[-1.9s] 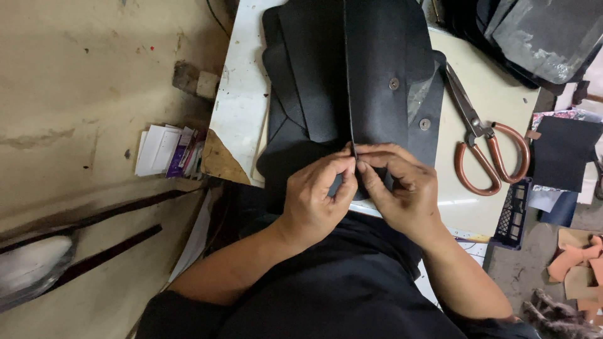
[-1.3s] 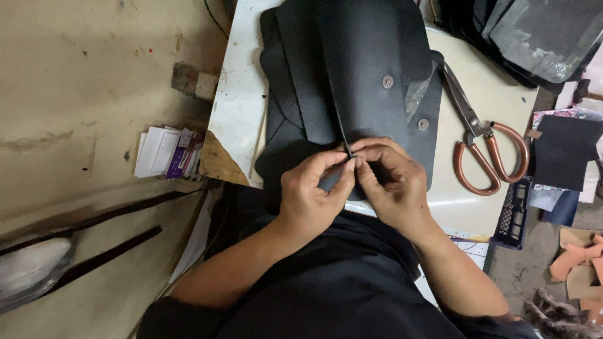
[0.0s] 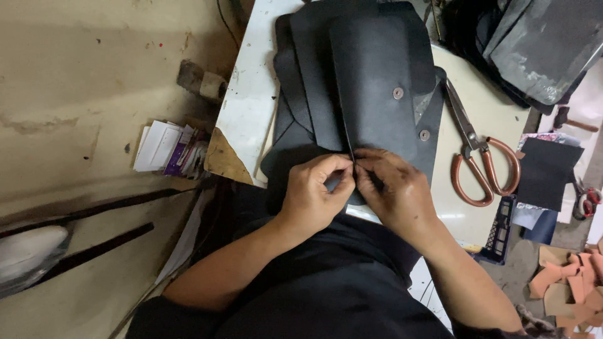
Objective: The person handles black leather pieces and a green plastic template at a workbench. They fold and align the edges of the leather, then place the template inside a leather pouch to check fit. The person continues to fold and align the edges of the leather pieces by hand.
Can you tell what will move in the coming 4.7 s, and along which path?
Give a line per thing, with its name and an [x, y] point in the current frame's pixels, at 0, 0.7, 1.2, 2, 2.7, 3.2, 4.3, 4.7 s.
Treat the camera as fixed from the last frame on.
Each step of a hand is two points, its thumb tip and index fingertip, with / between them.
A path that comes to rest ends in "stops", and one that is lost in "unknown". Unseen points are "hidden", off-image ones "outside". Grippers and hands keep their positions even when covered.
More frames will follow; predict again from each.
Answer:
black leather panel with metal snap: [373, 87] [380, 85] [384, 88] [383, 89] [378, 89] [379, 92] [385, 94] [407, 85]
left hand: [349, 169]/[354, 168] [351, 165]/[352, 162] [352, 166]/[354, 160] [354, 169]/[356, 166] [356, 171]/[359, 169] [359, 170]/[359, 167] [374, 165]/[365, 173] [375, 161]/[366, 173]
right hand: [355, 166]/[354, 165] [361, 163]/[358, 164] [368, 165]/[363, 163] [365, 168]/[361, 168] [364, 167]/[362, 166] [362, 171]/[362, 164] [373, 166]/[372, 169] [398, 156]/[394, 157]

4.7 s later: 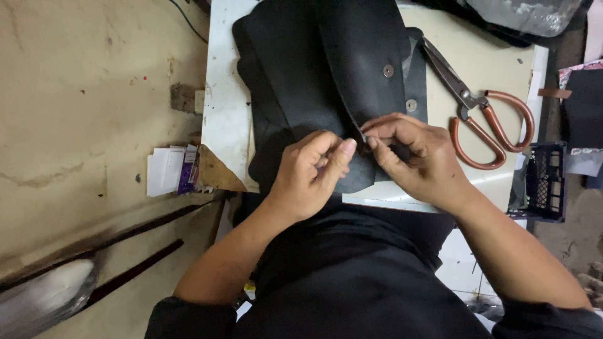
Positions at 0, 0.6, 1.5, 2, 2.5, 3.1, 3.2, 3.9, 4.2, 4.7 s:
black leather panel with metal snap: [364, 62] [361, 71] [357, 72] [353, 75] [355, 73] [355, 75] [355, 74] [355, 71] [361, 75] [359, 68]
left hand: [349, 148]/[345, 161] [351, 157]/[353, 163] [359, 153]/[356, 166] [351, 161]/[343, 173] [353, 164]/[353, 179] [352, 160]/[351, 176] [354, 161]/[353, 176] [361, 149]/[353, 172] [375, 156]/[361, 178] [373, 168]/[359, 185]
right hand: [371, 139]/[368, 140] [368, 148]/[359, 148] [364, 157]/[357, 157] [348, 165]/[353, 154] [365, 148]/[361, 152] [364, 153]/[360, 154] [365, 152]/[361, 155] [368, 153]/[362, 151] [388, 168]/[377, 167] [380, 160]/[382, 162]

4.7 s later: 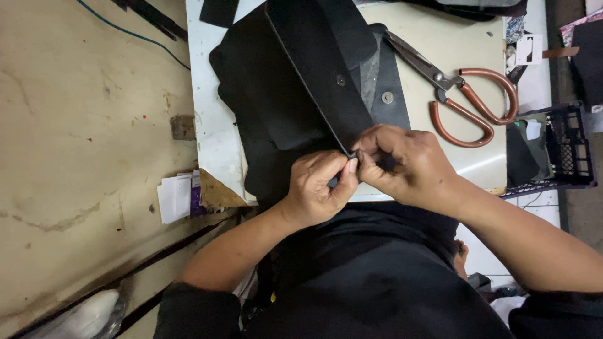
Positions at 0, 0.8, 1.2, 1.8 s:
black leather panel with metal snap: [320, 71] [306, 79] [306, 72] [272, 115]
left hand: [352, 162]/[344, 181] [339, 156]/[335, 181] [357, 170]/[338, 187] [334, 157]/[336, 184]
right hand: [357, 153]/[360, 155] [348, 164]/[339, 157] [359, 171]/[361, 162] [343, 165]/[335, 159]

